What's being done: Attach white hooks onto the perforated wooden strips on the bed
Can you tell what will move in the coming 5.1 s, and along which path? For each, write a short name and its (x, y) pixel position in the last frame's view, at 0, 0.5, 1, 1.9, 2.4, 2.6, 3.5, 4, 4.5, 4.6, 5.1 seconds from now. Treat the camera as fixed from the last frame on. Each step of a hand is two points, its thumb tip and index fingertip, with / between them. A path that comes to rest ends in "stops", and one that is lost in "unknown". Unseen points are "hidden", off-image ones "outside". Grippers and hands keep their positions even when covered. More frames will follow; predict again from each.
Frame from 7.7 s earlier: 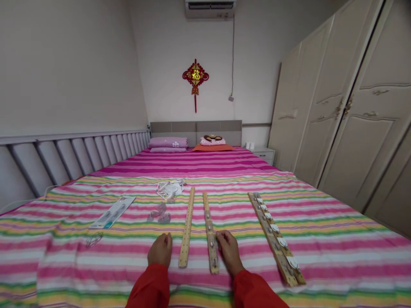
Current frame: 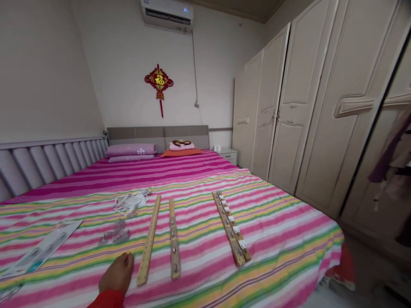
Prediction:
clear adhesive hook: hidden hidden hidden (110, 246) (111, 246) (111, 245) (160, 237) (172, 231) (172, 210) stops
left hand: (132, 253)/(130, 267) (131, 253)/(129, 267) (126, 253)/(123, 269) (116, 243)/(113, 243) (115, 245)/(112, 248) (113, 246)/(110, 250) (157, 237)/(156, 238) (171, 234)/(169, 238) (173, 211)/(172, 215) stops

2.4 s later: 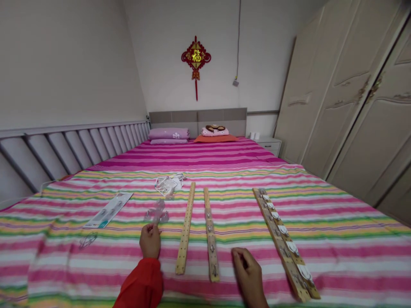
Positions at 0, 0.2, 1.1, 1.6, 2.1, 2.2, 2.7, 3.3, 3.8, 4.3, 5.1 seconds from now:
clear adhesive hook: (154, 223) (154, 223) (200, 233) (213, 230) (210, 204) (209, 201) (209, 201) (208, 203) stops
left hand: (157, 223)/(155, 225) (156, 224)/(153, 226) (197, 231)/(195, 230) (211, 231)/(208, 233) (212, 203)/(209, 206) (210, 202)/(209, 205) (207, 202)/(206, 204) (206, 204)/(205, 204) (207, 205)/(209, 201) (206, 206)/(207, 200) (208, 200)/(208, 199)
right hand: (235, 251)/(233, 252) (235, 252)/(233, 253) (225, 236)/(223, 239) (219, 224)/(218, 226) (212, 197)/(211, 199) (211, 196)/(212, 197) (210, 197)/(211, 197) (211, 199)/(211, 199) (210, 201)/(206, 199) (211, 204)/(210, 197) (213, 205)/(213, 202)

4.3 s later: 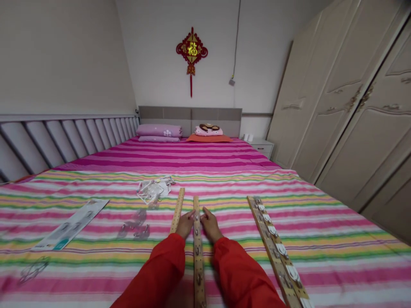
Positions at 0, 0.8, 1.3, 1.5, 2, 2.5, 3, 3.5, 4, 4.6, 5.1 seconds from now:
clear adhesive hook: hidden hidden hidden hidden (139, 225) (173, 236) (199, 231) (205, 225) (201, 213) (199, 201) (198, 201)
left hand: (195, 219)/(197, 210) (197, 211)/(197, 210) (148, 224)/(144, 230) (150, 225)/(145, 231) (147, 217)/(144, 223) (173, 229)/(173, 228) (196, 230)/(198, 232) (202, 229)/(200, 227) (201, 210)/(199, 213) (198, 201)/(196, 200) (197, 203)/(196, 202)
right hand: (201, 216)/(200, 206) (203, 218)/(203, 213) (209, 232)/(211, 227) (209, 233)/(211, 227) (211, 233)/(212, 228) (207, 242)/(207, 240) (205, 232)/(204, 232) (209, 226)/(208, 228) (205, 211)/(205, 213) (202, 203)/(202, 204) (201, 204)/(201, 205)

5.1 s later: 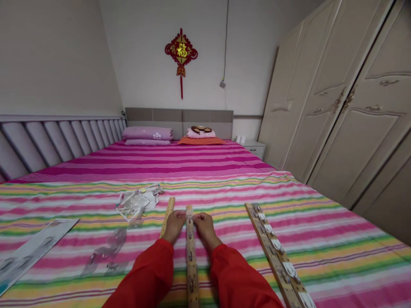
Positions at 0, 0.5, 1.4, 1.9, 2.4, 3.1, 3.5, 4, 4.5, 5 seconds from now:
wooden strip with clear hooks: (191, 258) (191, 258) (192, 266) (193, 281) (194, 277) stops
clear adhesive hook: (189, 216) (190, 219) (192, 236) stops
clear adhesive hook: hidden hidden hidden hidden hidden (115, 268) (117, 268) (170, 240) (195, 226) (195, 216)
right hand: (194, 218)/(194, 218) (193, 219)/(192, 213) (192, 221)/(191, 220) (193, 231)/(193, 233) (197, 234)/(197, 241) (201, 237)/(200, 236) (201, 237)/(201, 235) (206, 229)/(205, 235) (202, 227)/(203, 226) (198, 217)/(199, 220)

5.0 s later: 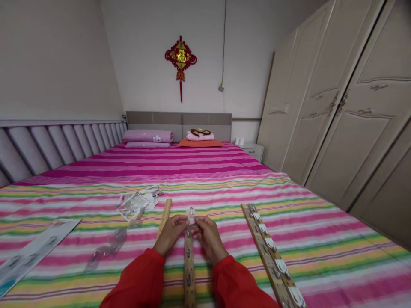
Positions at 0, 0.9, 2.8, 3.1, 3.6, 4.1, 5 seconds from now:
wooden strip with clear hooks: (189, 269) (189, 269) (189, 269) (189, 269) (189, 269) (189, 269) (192, 290)
left hand: (191, 220)/(190, 219) (191, 211)/(189, 210) (190, 222)/(189, 217) unknown
right hand: (194, 216)/(195, 218) (195, 204)/(195, 204) (188, 221)/(187, 216) (189, 223)/(187, 216) (192, 218)/(190, 212) (198, 234)/(201, 238) outside

